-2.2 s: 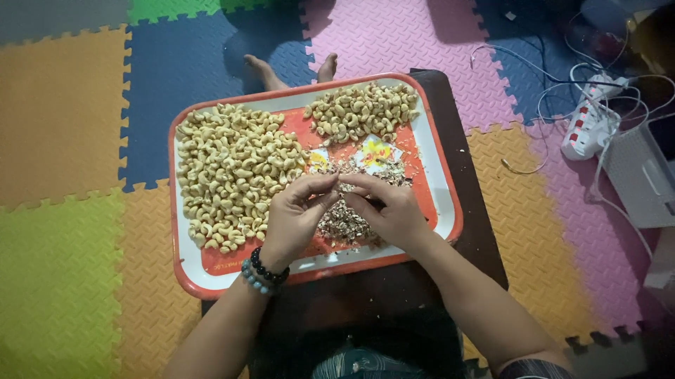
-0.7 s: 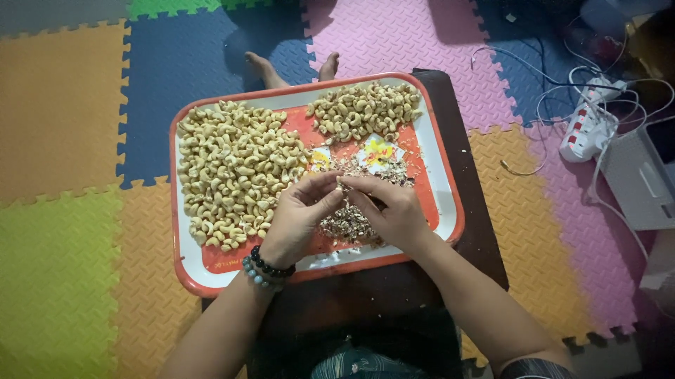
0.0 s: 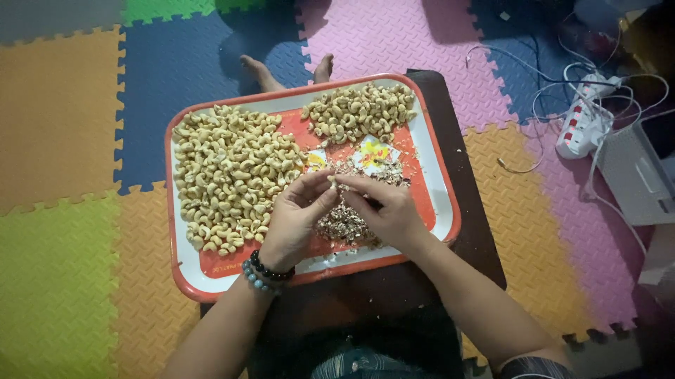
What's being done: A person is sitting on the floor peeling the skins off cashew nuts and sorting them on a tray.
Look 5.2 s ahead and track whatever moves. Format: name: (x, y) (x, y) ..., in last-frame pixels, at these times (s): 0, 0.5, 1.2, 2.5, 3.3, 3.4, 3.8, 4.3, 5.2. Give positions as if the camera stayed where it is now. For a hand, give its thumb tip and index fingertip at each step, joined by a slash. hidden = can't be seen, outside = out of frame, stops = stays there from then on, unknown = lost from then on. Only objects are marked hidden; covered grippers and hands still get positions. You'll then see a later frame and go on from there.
right hand: (347, 193)/(338, 178) (352, 189)/(344, 179) (355, 182)/(343, 173) (345, 198)/(336, 180) (349, 190)/(335, 183) (349, 187)/(335, 180) (346, 194)/(336, 175) (354, 186)/(346, 177) (346, 194)/(339, 176)

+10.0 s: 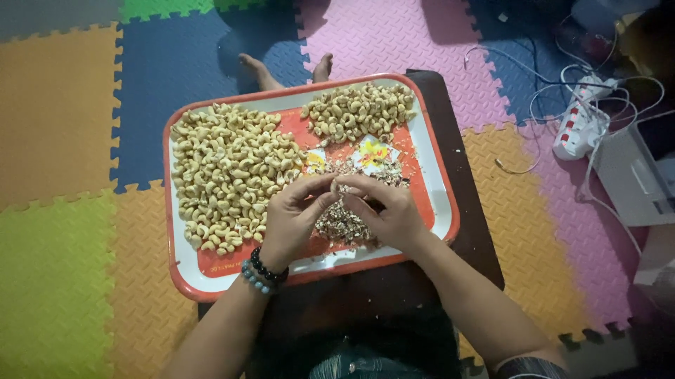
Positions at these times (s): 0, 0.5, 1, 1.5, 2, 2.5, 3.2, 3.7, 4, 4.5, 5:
small dark-handled peeling knife: (371, 201) (375, 198) (382, 189) (397, 179) (403, 173) (376, 190) (376, 200) (375, 200) (374, 194) (372, 194) (375, 200)
cashew nut: (334, 185) (331, 183) (282, 178) hidden hidden hidden hidden hidden hidden hidden hidden
left hand: (334, 195)/(333, 177) (337, 195)/(329, 176) (288, 179)/(292, 169) (308, 133)/(312, 131) (309, 140)/(308, 136) (338, 180)/(337, 168) (338, 190)/(338, 180) (339, 191)/(339, 182) (336, 185)/(337, 174) (334, 184)/(335, 174) (340, 189)/(339, 177)
right hand: (347, 197)/(340, 179) (352, 190)/(343, 171) (363, 179)/(353, 170) (381, 166)/(373, 155) (385, 161)/(383, 143) (354, 186)/(347, 169) (352, 188)/(340, 182) (351, 188)/(338, 180) (352, 192)/(345, 172) (353, 190)/(343, 174) (353, 185)/(338, 176)

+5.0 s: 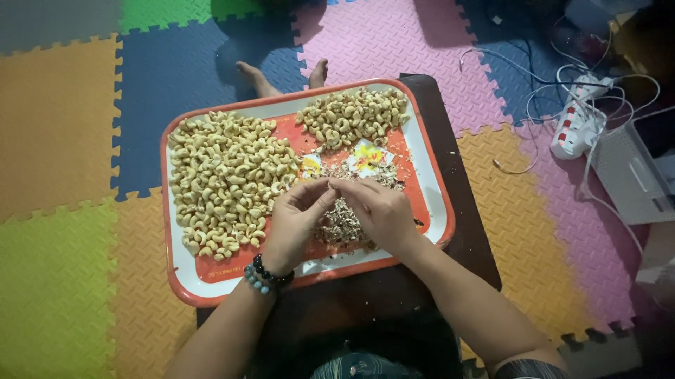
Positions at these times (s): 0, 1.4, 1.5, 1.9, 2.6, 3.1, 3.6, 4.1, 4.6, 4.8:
small dark-handled peeling knife: (369, 204) (368, 202) (367, 202) (365, 206) (367, 200) (365, 203) (367, 209) (386, 184) (391, 180) (390, 179)
left hand: (335, 193)/(333, 182) (329, 193)/(331, 177) (329, 194)/(328, 178) (329, 194)/(327, 183) (329, 192)/(320, 184) (330, 196)/(326, 192) (327, 199)/(327, 199) (269, 172)/(270, 165) (324, 153)/(318, 149) (326, 154)/(325, 148)
right hand: (347, 189)/(332, 181) (347, 195)/(335, 182) (348, 196)/(336, 183) (344, 198)/(331, 187) (346, 193)/(335, 178) (345, 195)/(334, 179) (344, 196)/(331, 186) (369, 176)/(361, 158) (376, 170)/(369, 155) (376, 168)/(367, 153)

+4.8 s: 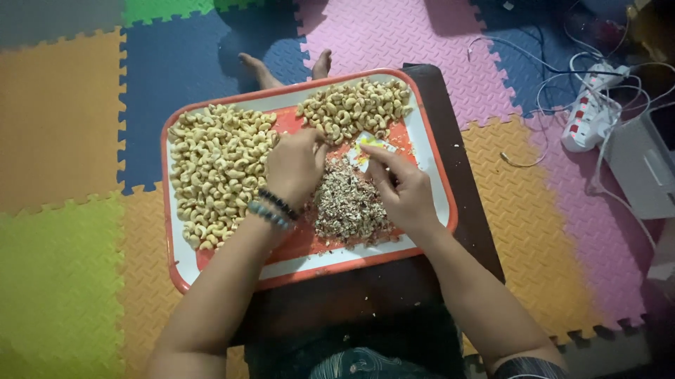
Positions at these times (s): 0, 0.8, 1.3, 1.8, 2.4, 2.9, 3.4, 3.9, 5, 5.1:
small dark-handled peeling knife: (387, 174) (359, 198) (360, 202) (359, 199) (358, 202) stops
left hand: (325, 149)/(324, 144) (323, 191)/(321, 181) (318, 188)/(320, 176) stops
right hand: (373, 163)/(364, 148) (340, 194)/(328, 177) (337, 193)/(322, 183) (339, 196)/(327, 178) (337, 197)/(326, 190) stops

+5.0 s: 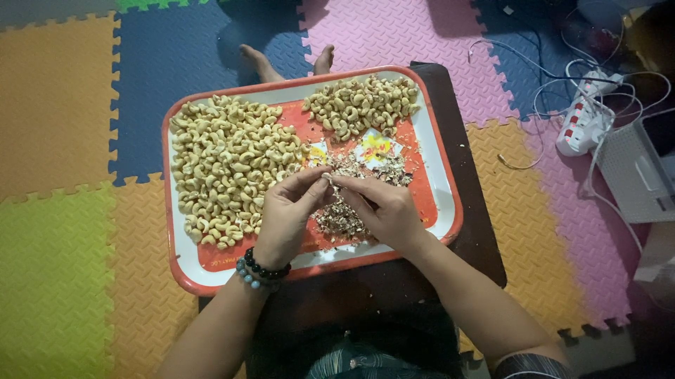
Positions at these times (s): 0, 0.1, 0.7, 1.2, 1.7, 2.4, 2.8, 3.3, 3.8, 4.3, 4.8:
small dark-handled peeling knife: (367, 199) (367, 199) (370, 196) (374, 195) (373, 196) (369, 198) (369, 198) (390, 174) (394, 178) (375, 188) (369, 191)
left hand: (325, 181)/(327, 169) (326, 183)/(328, 171) (328, 183)/(334, 175) (327, 181)/(333, 168) (330, 179)/(334, 181) (334, 188)/(330, 180) (335, 191)/(332, 184) (272, 149)/(263, 125) (304, 107)/(302, 104) (335, 177)/(336, 162) (333, 181)/(334, 165)
right hand: (345, 193)/(338, 181) (346, 190)/(337, 179) (347, 188)/(336, 181) (350, 186)/(341, 176) (349, 184)/(340, 172) (349, 187)/(338, 173) (350, 186)/(339, 180) (378, 160)/(368, 144) (377, 162)/(366, 146) (355, 180)/(345, 162) (349, 183)/(342, 167)

